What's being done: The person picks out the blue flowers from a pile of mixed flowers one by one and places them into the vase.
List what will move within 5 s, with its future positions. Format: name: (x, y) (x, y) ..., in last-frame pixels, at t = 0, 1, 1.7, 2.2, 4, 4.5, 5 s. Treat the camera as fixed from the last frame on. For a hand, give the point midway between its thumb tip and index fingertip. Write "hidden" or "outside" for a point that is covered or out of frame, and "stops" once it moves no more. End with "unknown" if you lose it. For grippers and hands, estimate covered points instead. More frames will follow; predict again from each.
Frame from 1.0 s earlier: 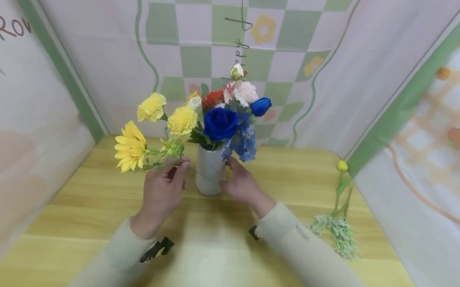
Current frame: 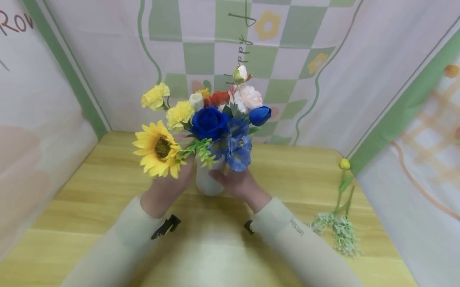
yellow sunflower with green sprig: (159, 149) (210, 154) (201, 155) (213, 155) (244, 153) stops
yellow tulip: (344, 169) (344, 169) (344, 169) (344, 169) (344, 169) (342, 164) (340, 159)
white vase with mixed flowers: (209, 175) (211, 185) (213, 184) (214, 185) (215, 171) stops
left hand: (195, 141) (212, 158) (214, 152) (219, 157) (222, 171) (216, 172) (213, 172)
right hand: (227, 158) (223, 161) (222, 162) (223, 161) (347, 199) unknown

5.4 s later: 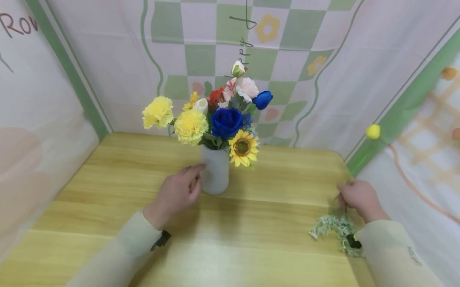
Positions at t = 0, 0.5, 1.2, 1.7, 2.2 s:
yellow tulip: (371, 136) (366, 115) (261, 142) (241, 145) hidden
left hand: (213, 172) (222, 181) (243, 197) (240, 192) unknown
right hand: (350, 191) (323, 176) (255, 202) (238, 200) unknown

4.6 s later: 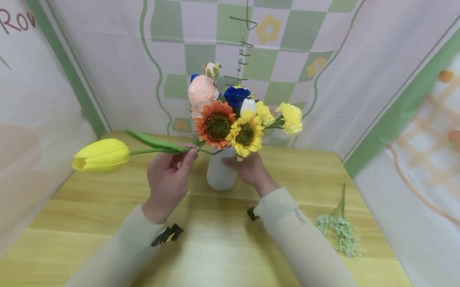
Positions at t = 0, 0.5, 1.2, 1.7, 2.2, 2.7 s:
yellow tulip: (108, 155) (143, 157) (183, 158) (200, 131) (201, 121) (203, 123)
left hand: (204, 149) (219, 144) (229, 151) (232, 149) (233, 153) (230, 154)

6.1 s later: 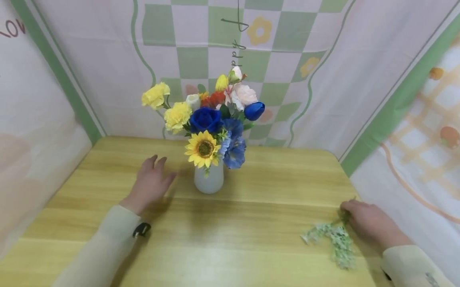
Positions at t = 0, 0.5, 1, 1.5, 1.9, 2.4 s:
white baby's breath sprig: (334, 237) (300, 190) (281, 184) (243, 182) (193, 184) hidden
left hand: (179, 165) (181, 168) (203, 186) (236, 215) (234, 214) unknown
right hand: (355, 217) (336, 213) (301, 212) (266, 216) (234, 216) unknown

